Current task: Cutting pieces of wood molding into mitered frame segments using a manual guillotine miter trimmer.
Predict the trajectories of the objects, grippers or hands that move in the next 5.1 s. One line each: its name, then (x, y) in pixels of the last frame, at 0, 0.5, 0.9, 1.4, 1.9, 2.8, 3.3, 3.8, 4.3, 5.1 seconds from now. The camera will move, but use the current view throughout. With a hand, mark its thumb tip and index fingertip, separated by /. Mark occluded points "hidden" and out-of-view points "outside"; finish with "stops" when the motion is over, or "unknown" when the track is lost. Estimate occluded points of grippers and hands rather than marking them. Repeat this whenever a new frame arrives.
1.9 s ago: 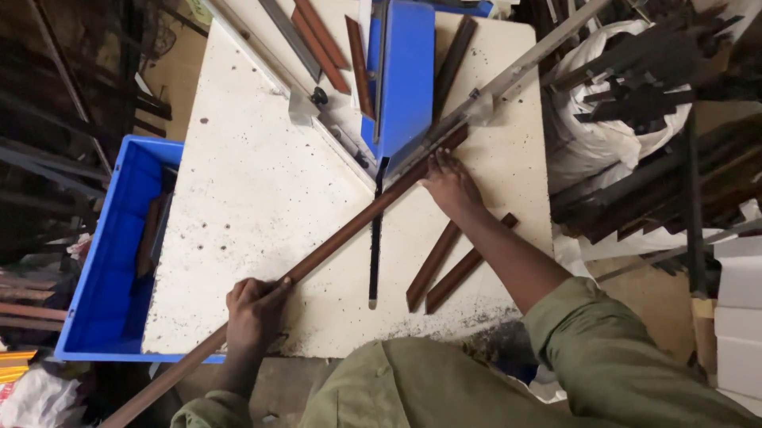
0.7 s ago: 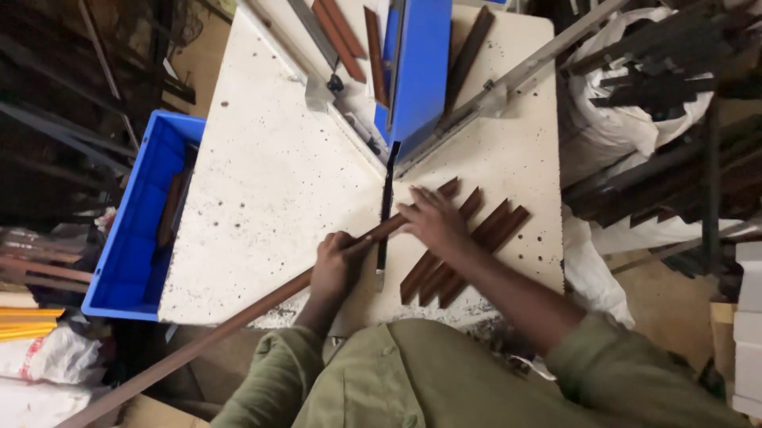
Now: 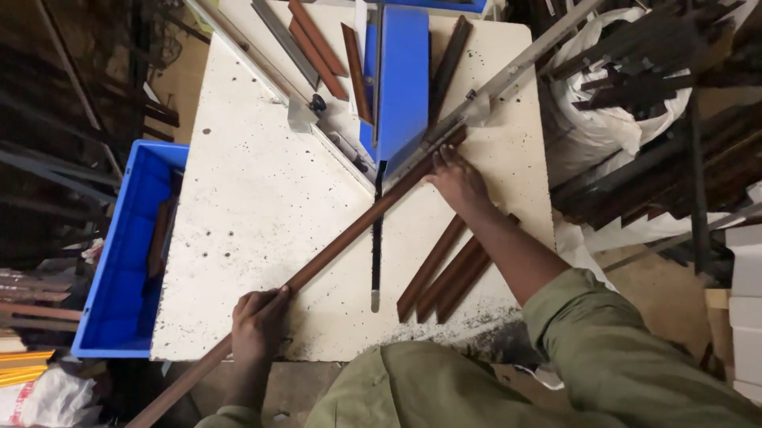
long brown molding strip: (298, 281) (259, 297) (210, 343) (247, 329) (306, 276) (219, 329) (243, 327) (294, 279) (255, 301) (198, 352)
short brown molding piece: hidden hidden (419, 196) (430, 271) (430, 271) (430, 271) (430, 271) (430, 271) (430, 271) hidden
short brown molding piece: hidden hidden hidden hidden hidden hidden (434, 224) (422, 265) stops
left hand: (286, 299)/(287, 284) (289, 284)/(293, 270) (287, 287)/(293, 272) (350, 268)/(359, 252) (285, 305)/(288, 285) (289, 284)/(292, 272) (329, 268)/(332, 260) (289, 299)/(295, 280) (278, 295)/(279, 281) (282, 297)/(282, 283)
right hand: (426, 180)/(439, 150) (429, 168)/(444, 137) (418, 205)/(420, 166) (402, 237)/(397, 213) (420, 184)/(435, 155) (423, 184)/(435, 157) (397, 257)/(405, 223) (417, 193)/(428, 163) (412, 185)/(434, 153) (408, 249)/(411, 212)

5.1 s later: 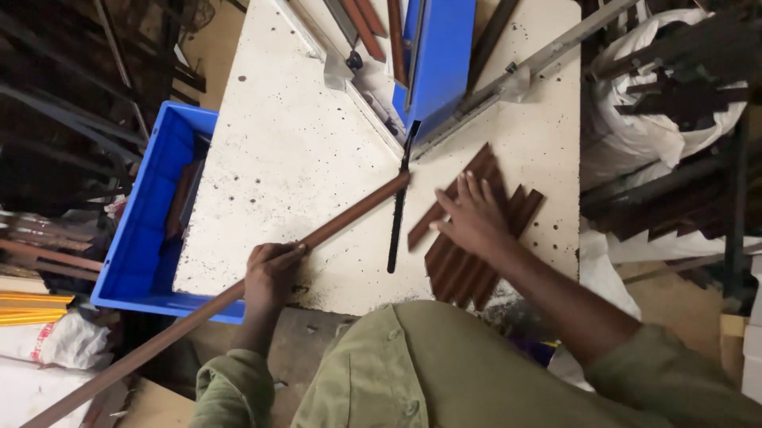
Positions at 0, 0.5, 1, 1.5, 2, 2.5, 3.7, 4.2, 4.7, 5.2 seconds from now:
long brown molding strip: (220, 302) (305, 260) (308, 249) (268, 259) (222, 301) (305, 256) (283, 256) (284, 274) (330, 237) (330, 229)
short brown molding piece: (450, 197) (450, 227) (450, 227) (450, 227) (450, 227) hidden hidden hidden hidden hidden
short brown molding piece: hidden hidden hidden hidden (452, 194) (483, 223) (483, 223) (483, 223) hidden hidden
short brown molding piece: hidden hidden hidden hidden hidden hidden hidden (471, 192) (451, 217) (451, 217)
left hand: (304, 258)/(306, 245) (380, 232)/(386, 220) (309, 257)/(316, 238) (315, 237)/(320, 225) (314, 249)/(318, 237) (372, 228)/(379, 216) (315, 242)/(318, 230) (361, 231)/(367, 219) (339, 240)/(344, 230) (320, 247)/(325, 233)
right hand: (432, 224)/(438, 188) (424, 196)/(441, 163) (441, 170)/(462, 137) (439, 151)/(470, 116) (424, 218)/(440, 178) (426, 190)/(444, 160) (444, 160)/(467, 122) (427, 212)/(438, 180) (451, 165)/(468, 138) (446, 158)/(473, 122)

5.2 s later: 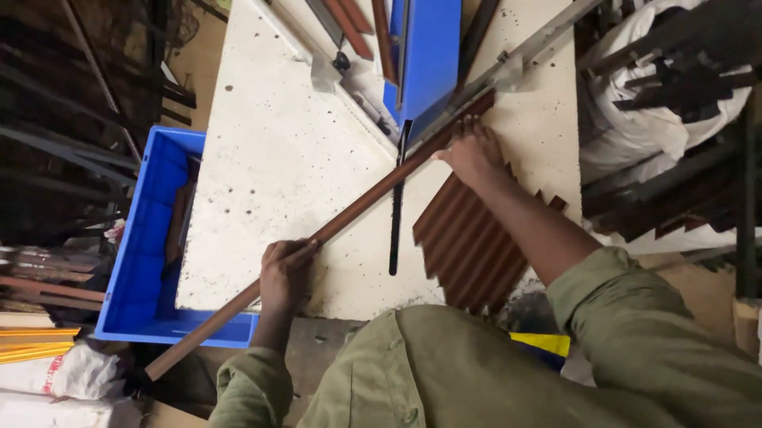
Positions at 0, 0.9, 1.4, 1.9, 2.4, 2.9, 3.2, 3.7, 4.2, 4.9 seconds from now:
long brown molding strip: (321, 235) (310, 256) (381, 197) (385, 187) (371, 194) (346, 228) (417, 181) (433, 144) (438, 139) (445, 138)
short brown molding piece: hidden (448, 194) (436, 204) stops
short brown molding piece: hidden hidden hidden hidden hidden (451, 191) (419, 196) stops
left hand: (312, 255)/(316, 240) (348, 238)/(353, 228) (342, 237)/(346, 227) (329, 243)/(330, 226) (327, 240)/(330, 225) (339, 246)/(341, 232) (383, 197)/(383, 189) (313, 227)/(313, 219) (278, 234)/(274, 225) (279, 235)/(276, 225)
right hand: (436, 155)/(461, 117) (425, 203)/(435, 173) (441, 156)/(460, 130) (436, 155)/(464, 120) (461, 145)/(467, 139) (489, 176)/(462, 171) (447, 202)/(441, 173) (437, 157)/(448, 130) (432, 158)/(459, 143) (480, 123)/(462, 119)

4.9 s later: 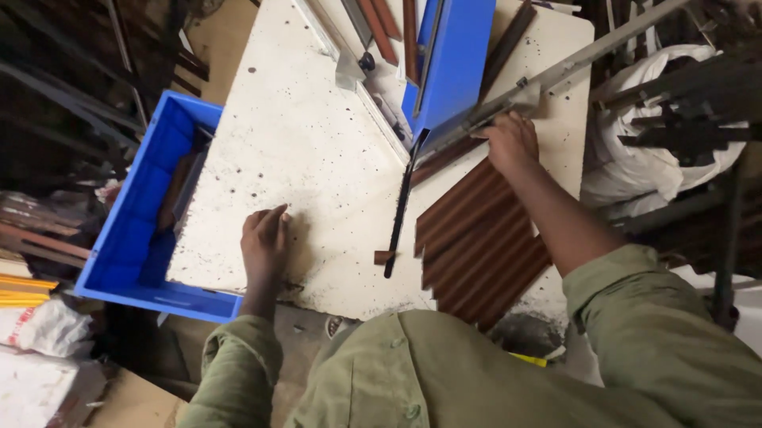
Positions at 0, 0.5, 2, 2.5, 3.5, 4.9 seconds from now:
long brown molding strip: (458, 151) (387, 167) (363, 130) (366, 126) (214, 232) (214, 232)
short brown molding piece: (454, 193) (454, 193) (454, 193) (454, 193) (372, 153) (318, 196)
left hand: (286, 216)/(284, 206) (339, 216)/(339, 202) (391, 148)/(374, 104) (392, 144)/(377, 106) (382, 163)/(380, 134) (347, 209)/(347, 178)
right hand: (496, 141)/(480, 135) (449, 184)/(447, 174) (535, 240)/(539, 219) (510, 170)/(499, 152) (474, 208)/(473, 192) (526, 182)/(512, 167)

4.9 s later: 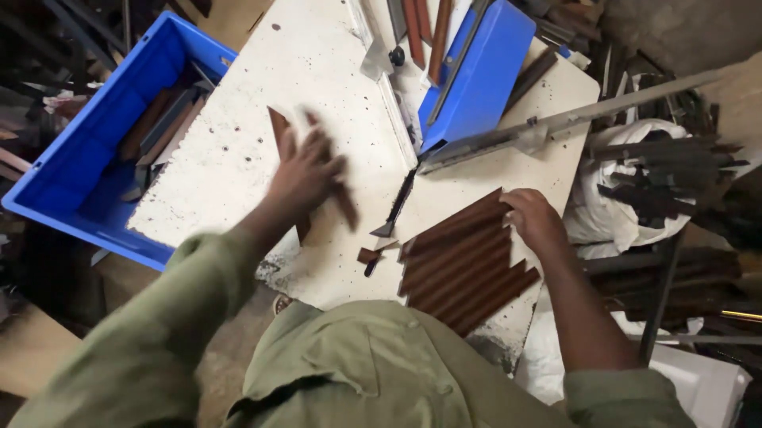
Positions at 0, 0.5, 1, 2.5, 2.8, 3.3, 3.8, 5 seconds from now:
short brown molding piece: hidden (442, 253) (442, 253) (442, 253) (442, 253) (442, 253) (442, 253) (384, 187)
short brown molding piece: (450, 235) (450, 235) (450, 235) (374, 186) (380, 158) (398, 138) (393, 133) (272, 155)
short brown molding piece: (450, 222) (374, 162) (390, 140) (259, 164) stops
short brown molding piece: (332, 172) (230, 195) stops
left hand: (339, 192)/(347, 161) (381, 179)/(371, 146) (383, 157)/(387, 116) (373, 195)/(366, 160) (376, 148)/(377, 122) (395, 155)/(390, 97) (395, 152)/(392, 106) (365, 208)/(361, 176)
right hand: (512, 215)/(503, 197) (427, 220)/(435, 203) (520, 273)/(528, 260) (424, 216)/(424, 202) (487, 258)/(490, 245) (531, 283)/(534, 271) (498, 237)/(497, 222) (431, 219)/(436, 209)

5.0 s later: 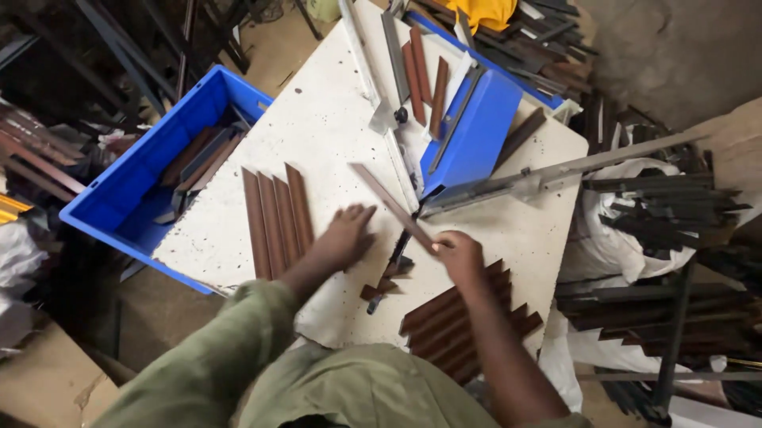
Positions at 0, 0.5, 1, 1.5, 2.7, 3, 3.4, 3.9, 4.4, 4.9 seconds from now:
short brown molding piece: (450, 314) (450, 314) (450, 314) (450, 314) (450, 314) (450, 314) (450, 314) (459, 293) (384, 209) (397, 179)
short brown molding piece: (443, 302) (443, 302) (443, 302) (456, 284) (394, 186) (403, 173) (407, 162) (383, 186) (307, 187) (307, 187)
short brown molding piece: (395, 210) (397, 182) (405, 167) (409, 173) (310, 165) stops
left hand: (374, 236)/(371, 206) (383, 187)/(392, 161) (401, 175)/(398, 139) (394, 172)/(402, 166) (375, 190)/(387, 167) (399, 193)/(394, 147) (405, 179)/(402, 139) (366, 183)/(376, 186) (374, 227)/(375, 195) (383, 186)/(392, 159)
right hand: (437, 248)/(442, 239) (514, 309)/(518, 298) (537, 314)/(540, 304) (495, 278)/(483, 263) (501, 312)/(503, 303) (512, 308)/(516, 298) (519, 306)/(522, 297) (503, 273)/(491, 267) (434, 265)/(434, 254) (506, 313)/(511, 305)

